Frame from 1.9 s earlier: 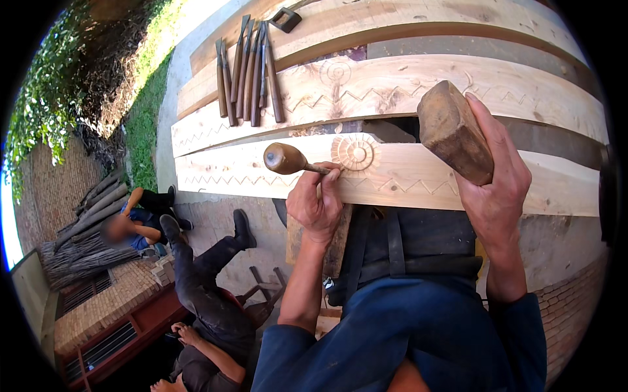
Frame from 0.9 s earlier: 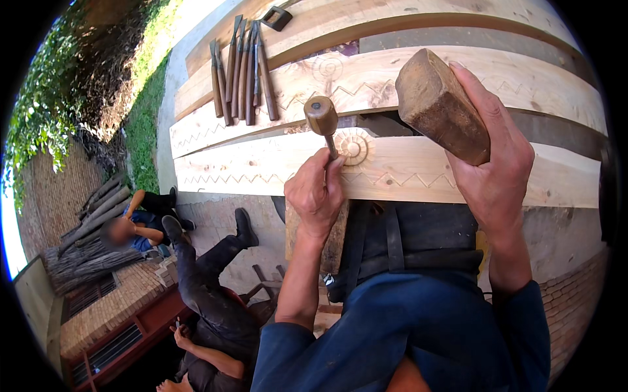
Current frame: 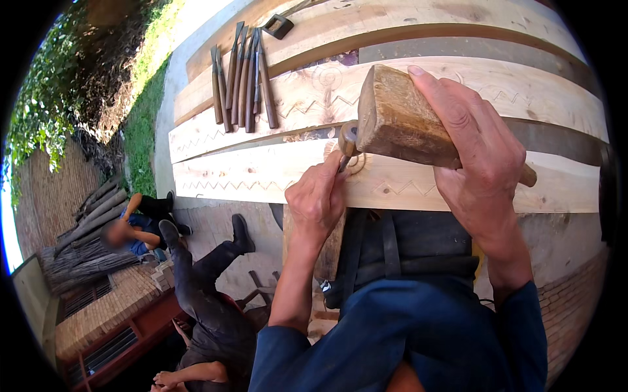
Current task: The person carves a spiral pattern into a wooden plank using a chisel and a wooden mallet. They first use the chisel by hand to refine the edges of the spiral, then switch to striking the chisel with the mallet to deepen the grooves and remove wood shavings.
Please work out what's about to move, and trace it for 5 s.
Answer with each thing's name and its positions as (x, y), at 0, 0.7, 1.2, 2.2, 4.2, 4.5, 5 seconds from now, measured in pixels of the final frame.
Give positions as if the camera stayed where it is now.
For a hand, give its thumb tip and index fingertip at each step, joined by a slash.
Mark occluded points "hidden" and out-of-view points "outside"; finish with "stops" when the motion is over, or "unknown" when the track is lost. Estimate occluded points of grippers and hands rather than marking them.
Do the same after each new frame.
wooden block mallet: (422, 123) (438, 130) (433, 130) (424, 45) (416, 114) (415, 39) (365, 87)
chisel with a bulbous wooden handle: (346, 152) (287, 173) (298, 158) (320, 128) (301, 150) (318, 135) (331, 134)
left hand: (339, 169)/(336, 161) (323, 175)/(321, 175) unknown
right hand: (446, 135)/(426, 75) (449, 147)/(439, 93) (446, 148)/(434, 95) (410, 78)/(400, 27) (425, 125)/(404, 69) (406, 73)/(374, 11) (377, 65)/(325, 15)

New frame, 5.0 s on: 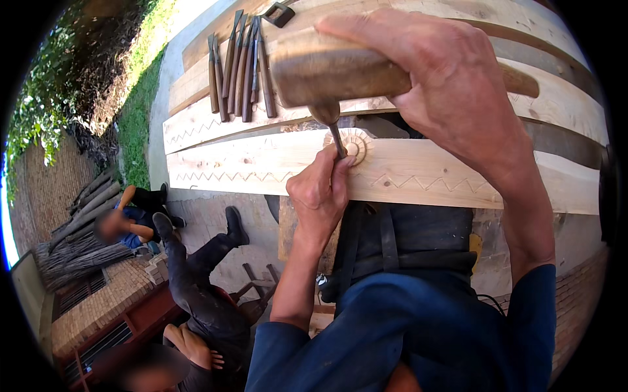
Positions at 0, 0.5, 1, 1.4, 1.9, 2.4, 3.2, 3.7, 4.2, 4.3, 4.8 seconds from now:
wooden block mallet: (373, 74) (406, 38) (420, 93) (415, 98) (408, 36) (409, 81) (456, 127) (455, 122) stops
chisel with a bulbous wooden handle: (332, 123) (332, 146) (276, 154) (289, 147) (319, 123) (308, 160) outside (236, 98) (281, 173) (284, 174) (295, 173)
left hand: (346, 156)/(340, 151) (343, 164)/(340, 159) (318, 164)/(319, 160) (327, 160)/(325, 159) (338, 155)/(331, 149) (328, 167)/(329, 168) (260, 6)/(258, 9) (278, 91)/(280, 91) (325, 168)/(325, 165) (327, 168)/(329, 165) (337, 168)/(339, 166)
right hand: (386, 53)/outside (419, 66)/(391, 1) (426, 112)/(413, 53) (421, 117)/(407, 60) (410, 71)/(401, 1) (434, 87)/(401, 36) (468, 128)/(452, 94) (470, 130)/(449, 90) stops

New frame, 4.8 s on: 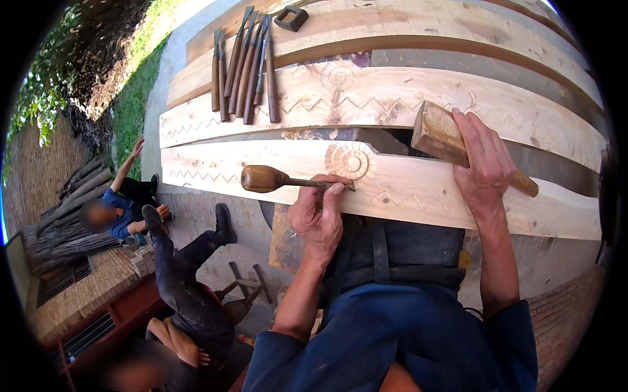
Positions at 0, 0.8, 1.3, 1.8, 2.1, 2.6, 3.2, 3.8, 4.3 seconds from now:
wooden block mallet: (456, 142) (428, 79) (355, 37) (408, 91) (440, 124) (431, 133) (422, 131) (301, 28) (406, 99)
chisel with a bulbous wooden handle: (293, 182) (324, 131) (334, 129) (284, 180) (265, 174) (299, 173) (309, 161) (333, 141) (338, 154)
left hand: (337, 181)/(339, 178) (348, 165)/(344, 161) (350, 165)/(347, 161) (330, 179)/(327, 176) (313, 175)/(313, 172) (343, 177)/(343, 174) (349, 174)/(345, 170) (358, 168)/(352, 166) (353, 171)/(349, 164)
right hand: (473, 152)/(457, 111) (438, 92)/(426, 42) (396, 56)/(346, 17) (425, 98)/(390, 45) (448, 139)/(442, 90) (442, 145)/(429, 97) (432, 137)/(415, 90) (320, 41)/outside (420, 112)/(389, 53)

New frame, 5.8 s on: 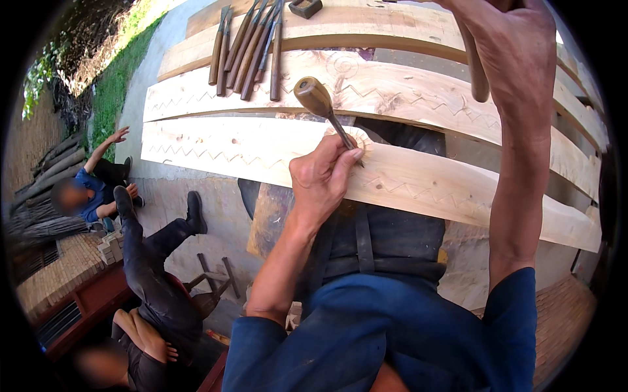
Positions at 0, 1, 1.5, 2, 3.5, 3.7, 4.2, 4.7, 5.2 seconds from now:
wooden block mallet: (471, 39) (413, 69) (401, 73) (391, 76) (340, 54) (349, 62) (369, 61) (363, 63) (357, 64)
chisel with a bulbous wooden handle: (331, 117) (310, 119) (310, 123) (310, 123) (313, 133) (317, 146) (307, 128) stops
right hand: outside (417, 93)/(404, 33) (412, 98)/(394, 42) (405, 97)/(380, 40) (331, 50)/(324, 30) (369, 56)/(334, 14) (386, 67)/(350, 14) (384, 68)/(353, 16) (375, 69)/(340, 21)

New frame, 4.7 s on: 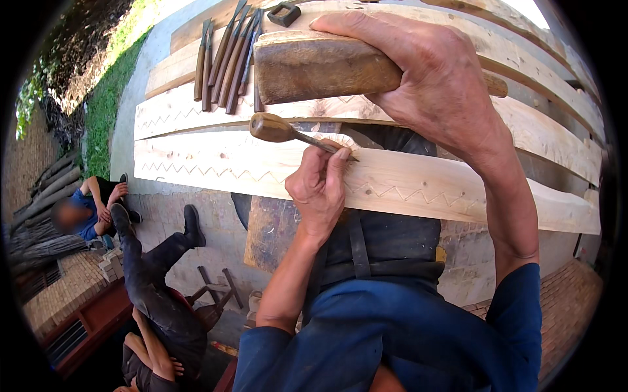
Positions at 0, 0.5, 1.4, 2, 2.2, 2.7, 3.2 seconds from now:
wooden block mallet: (343, 69) (336, 71) (264, 55) (268, 57) (308, 50) (319, 74) (316, 78)
chisel with a bulbous wooden handle: (299, 136) (299, 137) (300, 141) (306, 150) (295, 150) stops
right hand: (365, 72)/(330, 21) (356, 74)/(315, 28) (280, 55)/(276, 48) (309, 34)/(285, 19) (341, 36)/outside (335, 76)/(288, 24) (333, 79)/(285, 30)

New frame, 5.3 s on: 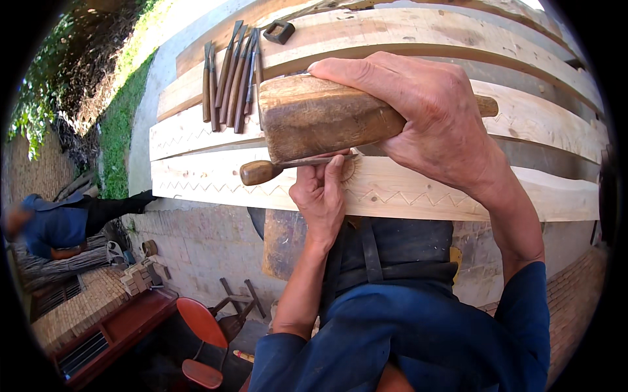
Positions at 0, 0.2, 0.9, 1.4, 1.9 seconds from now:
wooden block mallet: (348, 114) (345, 115) (331, 120) (278, 59) (300, 125)
chisel with a bulbous wooden handle: (291, 165) (293, 165) (295, 166) (310, 169) (325, 173)
left hand: (335, 158)/(332, 150) (338, 158)/(336, 150) (340, 159)/(337, 151) (339, 166)/(328, 165) (344, 164)/(338, 156)
right hand: (368, 116)/(321, 70) (367, 114)/(317, 75) (351, 117)/(302, 78) (253, 142)/(231, 128) (316, 115)/(274, 94)

